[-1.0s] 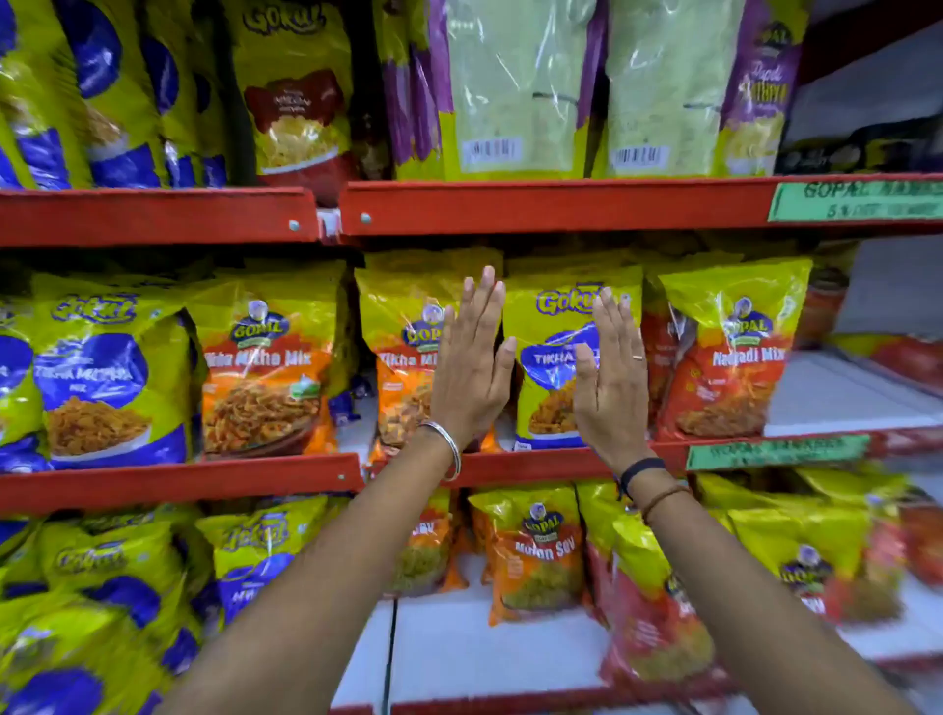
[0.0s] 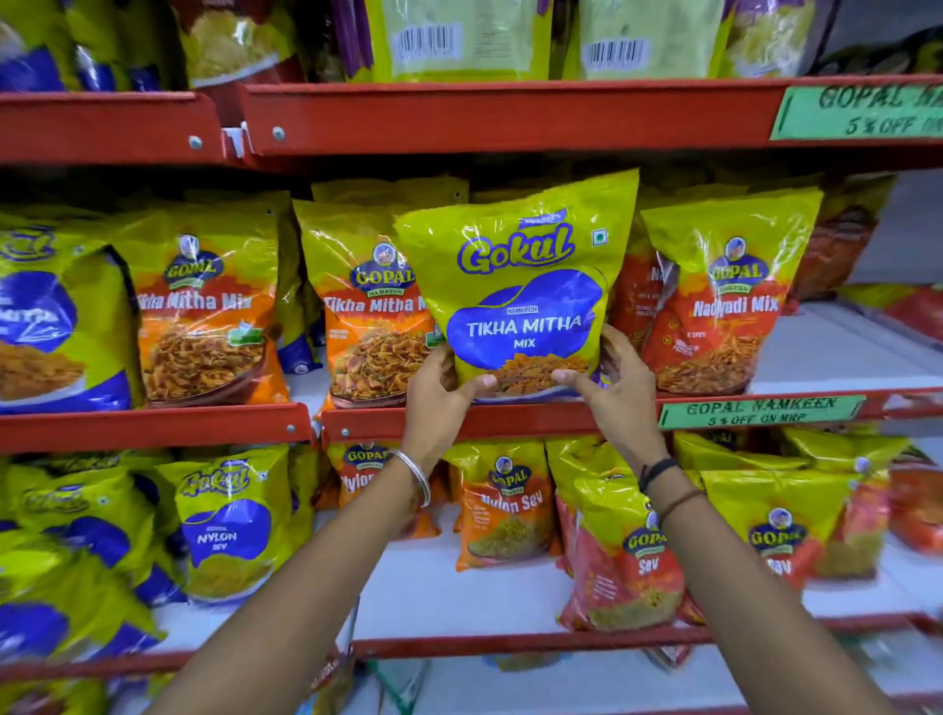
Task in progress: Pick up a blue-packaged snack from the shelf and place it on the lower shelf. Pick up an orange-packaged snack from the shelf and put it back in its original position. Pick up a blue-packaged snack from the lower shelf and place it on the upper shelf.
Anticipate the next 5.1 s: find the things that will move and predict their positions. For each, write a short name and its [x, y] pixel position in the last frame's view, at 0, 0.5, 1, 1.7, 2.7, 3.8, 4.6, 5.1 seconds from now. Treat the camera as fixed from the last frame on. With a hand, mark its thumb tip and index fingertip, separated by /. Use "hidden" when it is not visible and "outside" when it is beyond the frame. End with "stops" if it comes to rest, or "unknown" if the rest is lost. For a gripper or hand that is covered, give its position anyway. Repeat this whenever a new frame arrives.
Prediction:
yellow and blue Gokul Tikha Mitha Mix packet: [520, 292] [433, 453] [419, 523] [417, 539] stops
yellow and orange Gopal Tikha Mitha Mix packet: [203, 307] [203, 307] [203, 307] [203, 307] [206, 296] [455, 381] [547, 298] [550, 301]
left hand: [492, 379]/[477, 344] [407, 542]/[393, 504] [380, 576]/[377, 543] [217, 405]/[207, 382] [156, 379]/[145, 346] [423, 448]/[401, 423] [516, 352]/[488, 328] [383, 521]/[378, 497]
right hand: [553, 369]/[583, 325] [468, 525]/[496, 478] [434, 582]/[451, 551] [327, 413]/[328, 399] [247, 379]/[282, 341] [503, 444]/[515, 414] [579, 349]/[599, 330] [473, 526]/[477, 511]

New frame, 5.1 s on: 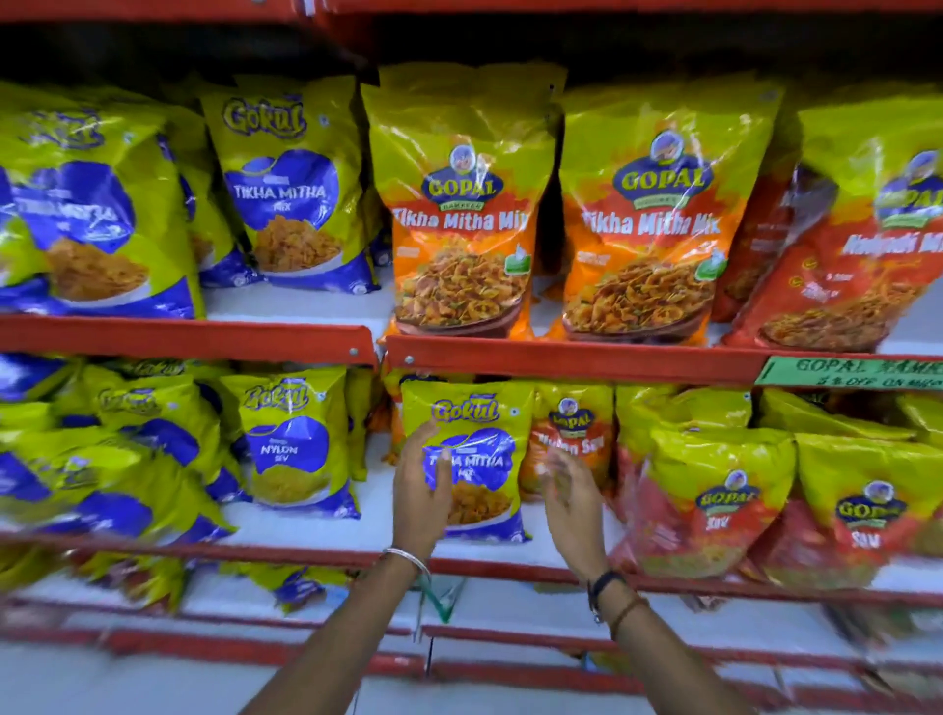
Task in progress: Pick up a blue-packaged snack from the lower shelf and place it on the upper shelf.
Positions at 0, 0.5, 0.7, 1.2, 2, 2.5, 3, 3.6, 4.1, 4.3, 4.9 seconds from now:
yellow and blue Gokul Tikha Mitha Mix packet: [470, 460] [472, 459] [475, 468] [390, 405] [279, 234] [286, 217] [295, 221] [278, 213] stops
left hand: [446, 452]/[440, 428] [437, 513]/[428, 478] [433, 521]/[431, 488] [321, 489]/[320, 452] [204, 336]/[196, 289] [235, 280]/[232, 262] [196, 122]/[172, 129] [266, 258]/[245, 202] [402, 250]/[380, 182] [446, 259]/[425, 197] [574, 169]/[550, 156]
right hand: [537, 466]/[540, 451] [484, 510]/[497, 486] [484, 527]/[498, 497] [394, 497]/[411, 472] [280, 340]/[305, 297] [297, 275]/[318, 254] [340, 124]/[349, 140] [284, 260]/[314, 205] [439, 256]/[464, 201] [465, 262]/[488, 206] [746, 193]/[749, 191]

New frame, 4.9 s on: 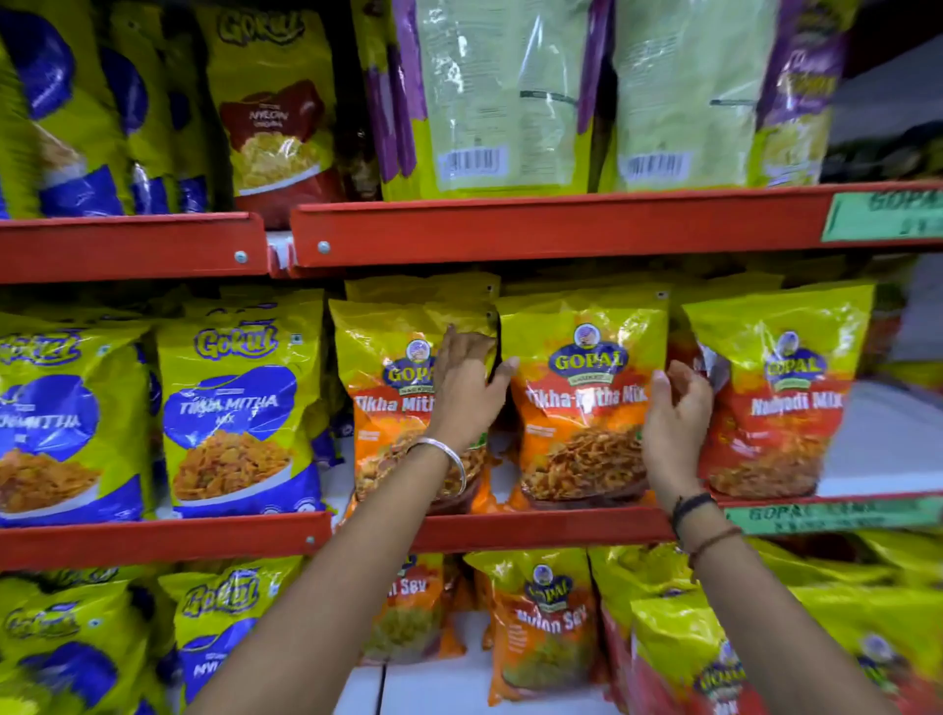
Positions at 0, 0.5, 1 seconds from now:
left hand: [513, 356]/[492, 344] [494, 343]/[491, 337] [571, 465]/[549, 413]
right hand: [659, 369]/[663, 363] [672, 362]/[666, 361] [593, 460]/[618, 411]

